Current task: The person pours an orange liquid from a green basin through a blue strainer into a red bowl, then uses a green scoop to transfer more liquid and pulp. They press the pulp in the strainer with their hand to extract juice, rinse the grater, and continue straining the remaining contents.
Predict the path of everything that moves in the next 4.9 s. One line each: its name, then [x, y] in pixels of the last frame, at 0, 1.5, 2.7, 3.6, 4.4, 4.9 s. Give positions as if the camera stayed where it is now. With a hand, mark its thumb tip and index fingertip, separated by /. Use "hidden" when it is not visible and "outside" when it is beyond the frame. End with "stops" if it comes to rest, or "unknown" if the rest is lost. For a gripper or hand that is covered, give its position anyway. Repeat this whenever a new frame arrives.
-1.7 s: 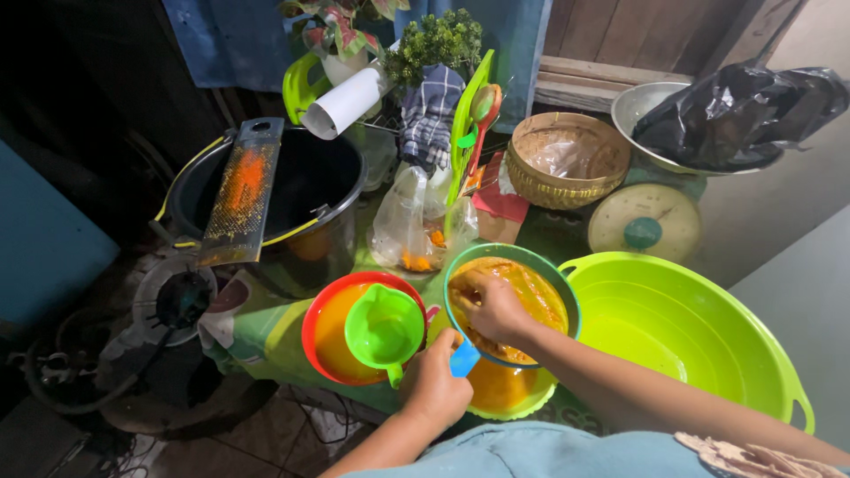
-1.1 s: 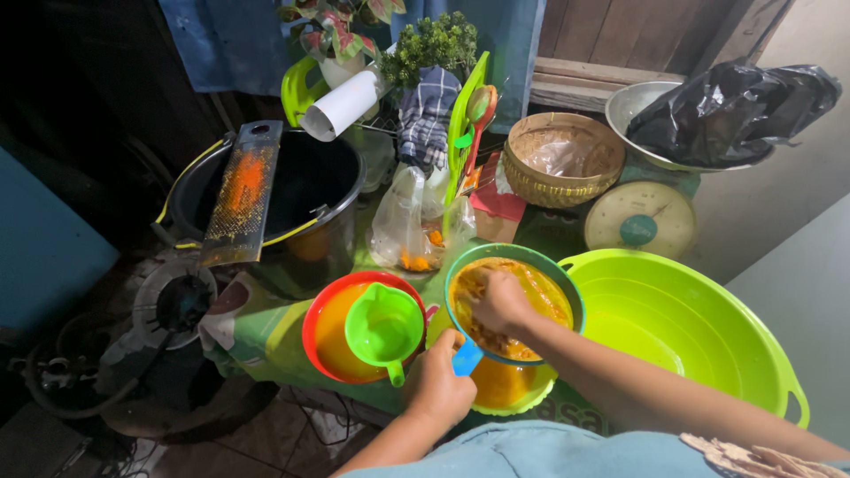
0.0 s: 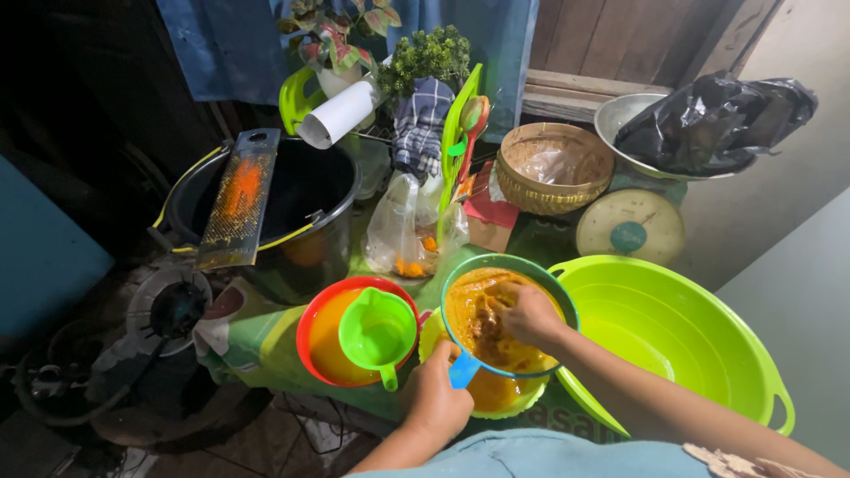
teal strainer with blue handle: [510, 316] [500, 327] [498, 324] [499, 323] [486, 322] [474, 312]
left hand: [456, 387]/[459, 360] [449, 391]/[451, 372] [448, 392]/[451, 370] [450, 390]/[452, 369] [443, 388]/[445, 371] [429, 380]/[431, 352]
right hand: [488, 305]/[488, 292] [491, 278]/[498, 304] [488, 267]/[487, 298] [496, 275]/[494, 306] [487, 314]/[478, 306] [489, 309]/[483, 308]

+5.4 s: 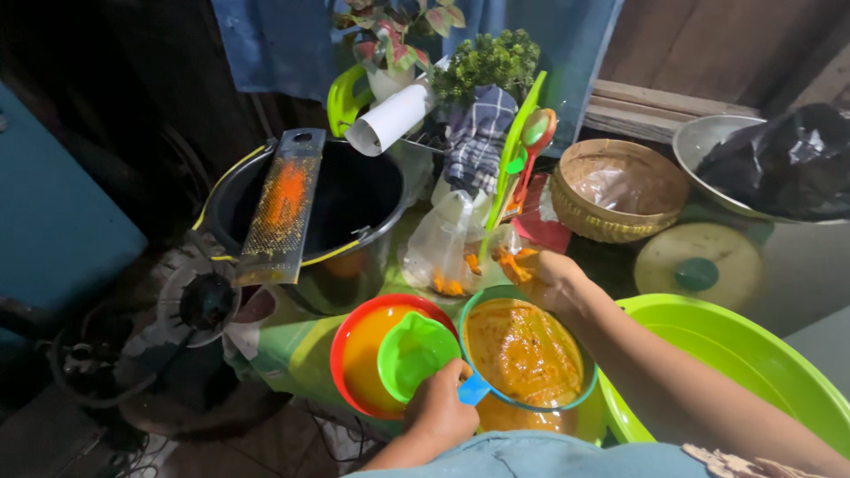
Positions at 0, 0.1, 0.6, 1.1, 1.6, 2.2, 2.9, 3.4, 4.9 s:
teal strainer with blue handle: [527, 349] [525, 346] [534, 342] [550, 349] [570, 362] [568, 360] [564, 355] [558, 354] [567, 360]
left hand: [460, 403]/[468, 384] [457, 399]/[465, 381] [467, 401]/[474, 381] [482, 411]/[492, 388] [495, 422]/[506, 402] [496, 427]/[506, 400] [493, 420]/[504, 394] [491, 421]/[498, 398] [495, 427]/[503, 399]
right hand: [518, 258]/[508, 250] [515, 258]/[513, 251] [532, 344]/[519, 324] [546, 331]/[549, 333] [518, 330]/[515, 322] [546, 345]/[530, 323] [545, 360]/[522, 336] [558, 373]/[544, 352] [517, 383]/[511, 367]

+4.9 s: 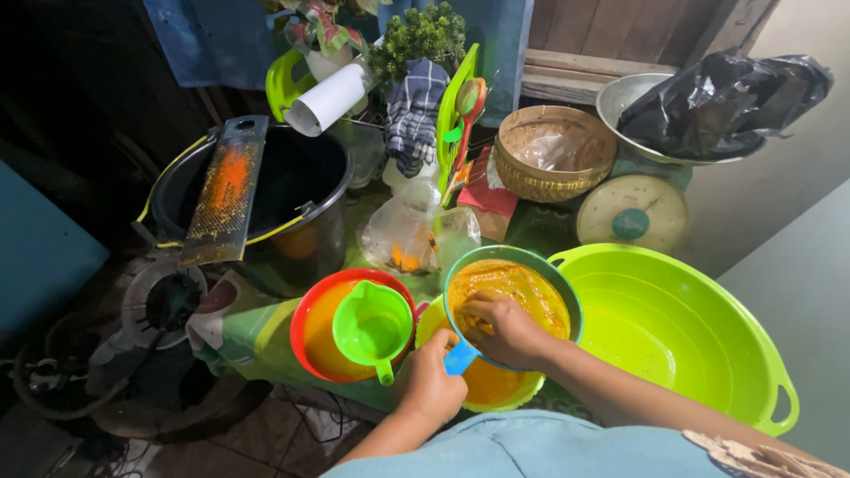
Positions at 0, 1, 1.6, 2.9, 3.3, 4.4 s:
teal strainer with blue handle: [513, 308] [503, 311] [503, 316] [509, 318] [507, 320] [482, 310]
left hand: [450, 374]/[457, 349] [442, 379]/[450, 353] [444, 379]/[450, 357] [445, 383]/[452, 362] [443, 386]/[451, 363] [432, 379]/[433, 354]
right hand: [469, 333]/[462, 319] [508, 320]/[495, 308] [482, 357]/[479, 353] [499, 324]/[495, 319] [495, 322]/[491, 318] [516, 319]/[503, 317]

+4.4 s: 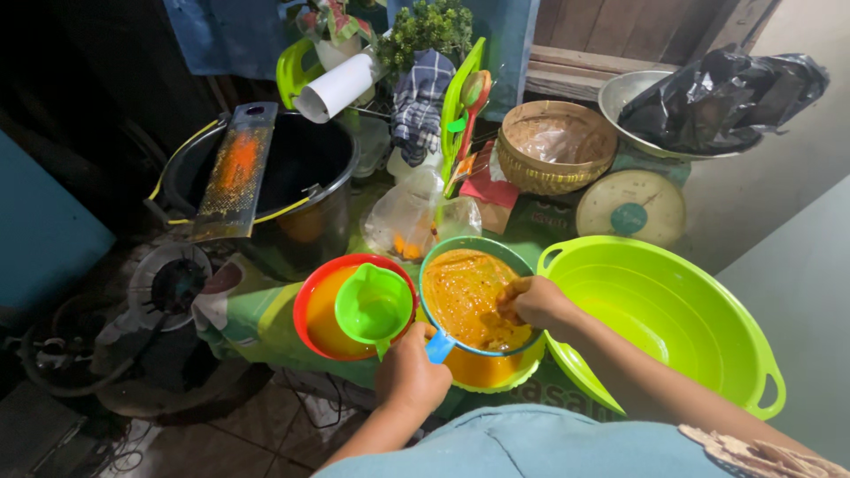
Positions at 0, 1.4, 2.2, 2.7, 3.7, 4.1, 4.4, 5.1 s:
teal strainer with blue handle: [482, 296] [604, 331] [596, 316] [592, 306] [609, 283] [497, 278] [482, 285] [478, 318]
green plastic measuring cup: [373, 304] [373, 304] [373, 304] [373, 304] [369, 298] [367, 281] [355, 267] [462, 291]
clear plastic bag with turmeric pieces: [416, 222] [416, 222] [401, 203] [409, 212] [414, 228] stops
left hand: [432, 362]/[433, 338] [494, 286]/[483, 263] [425, 208]/[426, 199] [421, 220]/[421, 205] [340, 301]/[341, 286] [336, 293]/[338, 282] [327, 282]/[329, 268] [429, 287]/[414, 254]
right hand: [515, 309]/[502, 307] [580, 300]/[570, 292] [451, 201]/[454, 196] [485, 233]/[491, 230] [585, 343]/[605, 331] [515, 354]/[520, 334] [502, 359]/[506, 337] [500, 390]/[514, 367]

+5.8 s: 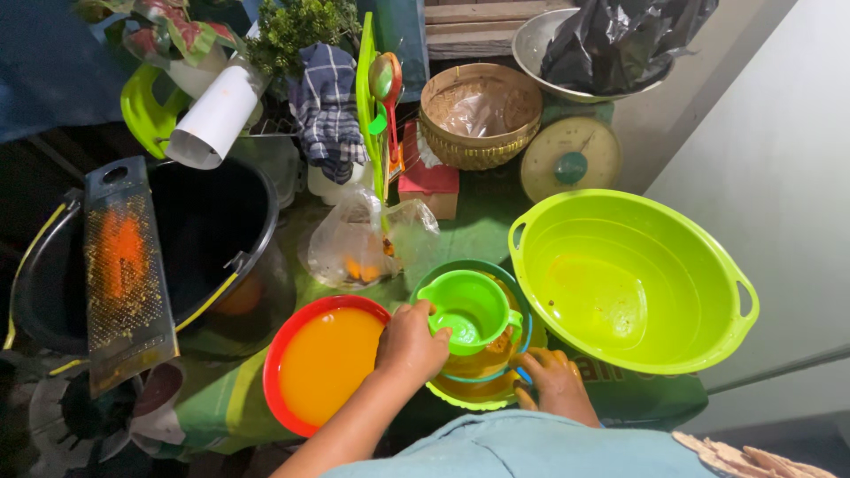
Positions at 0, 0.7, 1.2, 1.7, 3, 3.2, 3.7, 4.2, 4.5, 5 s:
green plastic measuring cup: [465, 311] [459, 316] [455, 328] [455, 328] [455, 328] [455, 328] [455, 328] [455, 328] [460, 325] [463, 314]
flat metal grater: [126, 271] [126, 271] [126, 271] [126, 259] [440, 249] [481, 242] [717, 161] [679, 275] [668, 284] [667, 270]
left hand: [447, 334]/[429, 312] [435, 324]/[422, 291] [198, 278]/[114, 267] [177, 286]/[79, 247] [408, 326]/[385, 236] [447, 326]/[421, 229] [435, 306]/[415, 277] [493, 353]/[492, 368] [467, 347]/[470, 358] [460, 346]/[458, 352]
right hand: [518, 392]/[512, 359] [485, 346]/[479, 323] [440, 306]/[441, 299] [434, 268]/[434, 262] [462, 274]/[453, 268] [500, 262]/[491, 255] [696, 208]/[708, 202] [655, 282]/[658, 279] [644, 303]/[645, 294] [494, 317]/[511, 299]

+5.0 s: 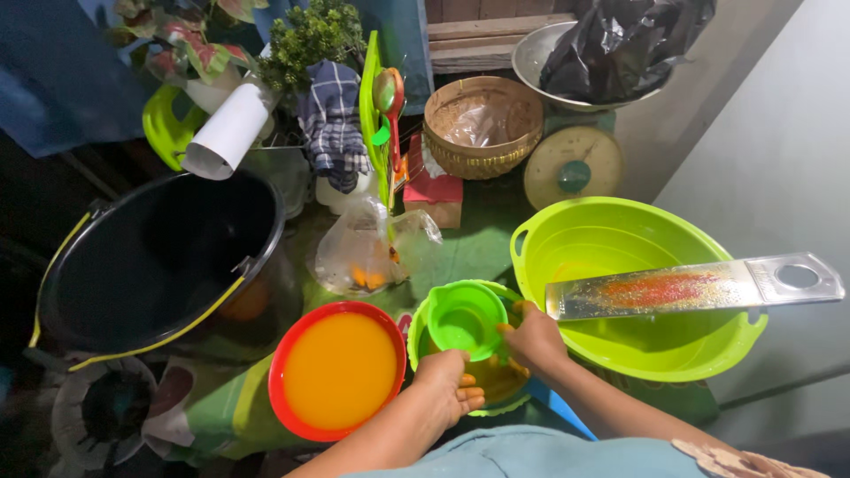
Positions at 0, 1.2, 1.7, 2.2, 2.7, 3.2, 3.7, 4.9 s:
green plastic measuring cup: [466, 320] [497, 307] [306, 250] [148, 254] [150, 263] [150, 281] [205, 292] [235, 197]
left hand: [466, 354]/[464, 361] [494, 357]/[492, 346] [254, 250]/[267, 245] [143, 250]/[142, 270] [186, 268]/[169, 280] [208, 289]/[191, 274] [229, 279]/[228, 281] [250, 184]/[246, 196]
right hand: [499, 325]/[517, 307] [499, 324]/[500, 333] [488, 276]/[473, 287] [370, 269]/[381, 264] [220, 270]/[237, 213] [201, 266]/[222, 216] [238, 257]/[254, 225] [408, 234]/[437, 197]

